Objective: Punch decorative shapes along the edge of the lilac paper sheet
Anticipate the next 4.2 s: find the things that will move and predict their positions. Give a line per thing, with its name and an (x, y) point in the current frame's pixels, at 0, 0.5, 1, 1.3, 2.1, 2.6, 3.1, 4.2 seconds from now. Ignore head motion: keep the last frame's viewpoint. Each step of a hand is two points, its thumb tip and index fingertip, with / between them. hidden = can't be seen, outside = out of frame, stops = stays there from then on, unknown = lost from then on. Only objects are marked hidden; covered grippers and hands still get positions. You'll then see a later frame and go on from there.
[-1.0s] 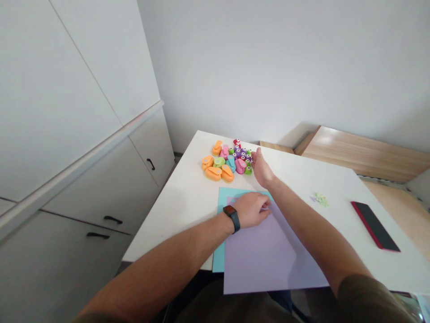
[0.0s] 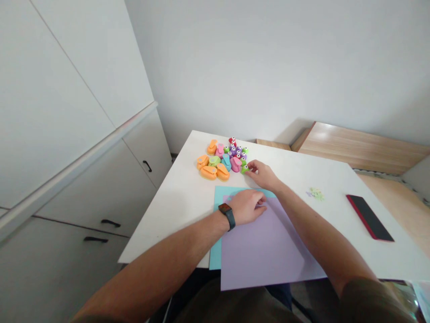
small green craft punch: (245, 168) (278, 179) (285, 187) (282, 191) (282, 194) stops
left hand: (267, 208)/(265, 205) (264, 208)/(267, 198) (255, 206)/(252, 192) (256, 205)/(252, 197) (259, 196)/(253, 196) stops
right hand: (247, 172)/(248, 168) (277, 185)/(276, 177) (282, 195)/(278, 184) (279, 199)/(274, 190) (280, 200)/(272, 191) (280, 203)/(271, 193) (280, 204)/(272, 194) (279, 203)/(272, 196)

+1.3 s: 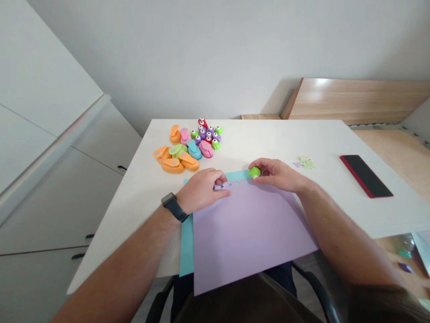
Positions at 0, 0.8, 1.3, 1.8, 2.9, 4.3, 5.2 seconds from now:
left hand: (230, 193)/(225, 184) (230, 183)/(226, 183) stops
right hand: (256, 181)/(250, 172) (257, 182)/(247, 173) (258, 185)/(247, 175) (257, 187)/(248, 176) (256, 185)/(249, 179) (255, 185)/(250, 182) (256, 186)/(250, 183)

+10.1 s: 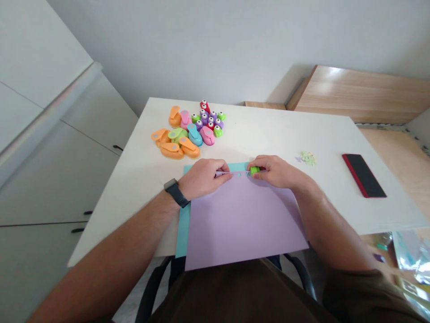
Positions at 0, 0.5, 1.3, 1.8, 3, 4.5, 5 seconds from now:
lilac paper sheet: (243, 216) (243, 217) (243, 219) (243, 226) (242, 222) (243, 219) (243, 219)
small green craft punch: (255, 170) (256, 169) (263, 157) (259, 163) (286, 146) (283, 153) (283, 152)
left hand: (232, 175)/(227, 176) (232, 175)/(227, 176) (232, 178)/(227, 179) (233, 182)/(229, 184) (232, 179)/(228, 181) stops
right hand: (254, 175)/(248, 174) (256, 175)/(250, 170) (263, 158)/(258, 157) (259, 162)/(253, 163) (287, 142)/(284, 145) (286, 153)/(281, 149) (289, 149)/(287, 145)

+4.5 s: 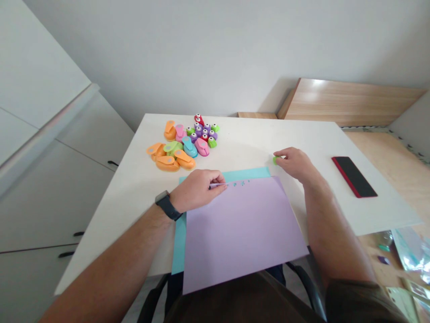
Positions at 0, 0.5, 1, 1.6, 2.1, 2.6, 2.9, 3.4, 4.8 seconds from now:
lilac paper sheet: (241, 228) (240, 228) (240, 224) (226, 238) (226, 241) (225, 239) stops
small green craft punch: (212, 142) (212, 142) (212, 142) (212, 142) (211, 142) (219, 145) (245, 156) (246, 170) (242, 177)
right hand: (279, 159)/(274, 156) (281, 155)/(279, 152) (256, 170)/(252, 168) (243, 177)/(241, 178) (210, 143)/(217, 141) (220, 148)/(224, 145) (249, 163)/(242, 150) (247, 180)/(241, 164) (245, 184)/(235, 173)

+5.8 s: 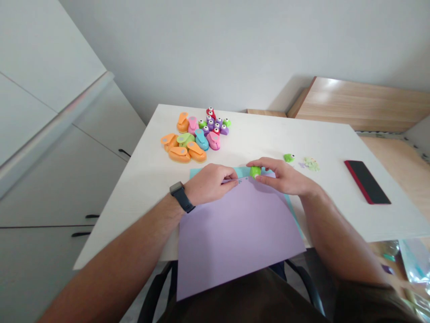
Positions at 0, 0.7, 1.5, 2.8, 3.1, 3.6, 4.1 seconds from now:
small green craft punch: (255, 171) (255, 172) (256, 172) (255, 173) (256, 176) (254, 179) (253, 180)
right hand: (258, 179)/(248, 167) (258, 179)/(247, 167) (259, 180)/(249, 167) (258, 180)/(250, 169) (258, 182)/(248, 172) (255, 187)/(245, 175) (254, 189)/(243, 176)

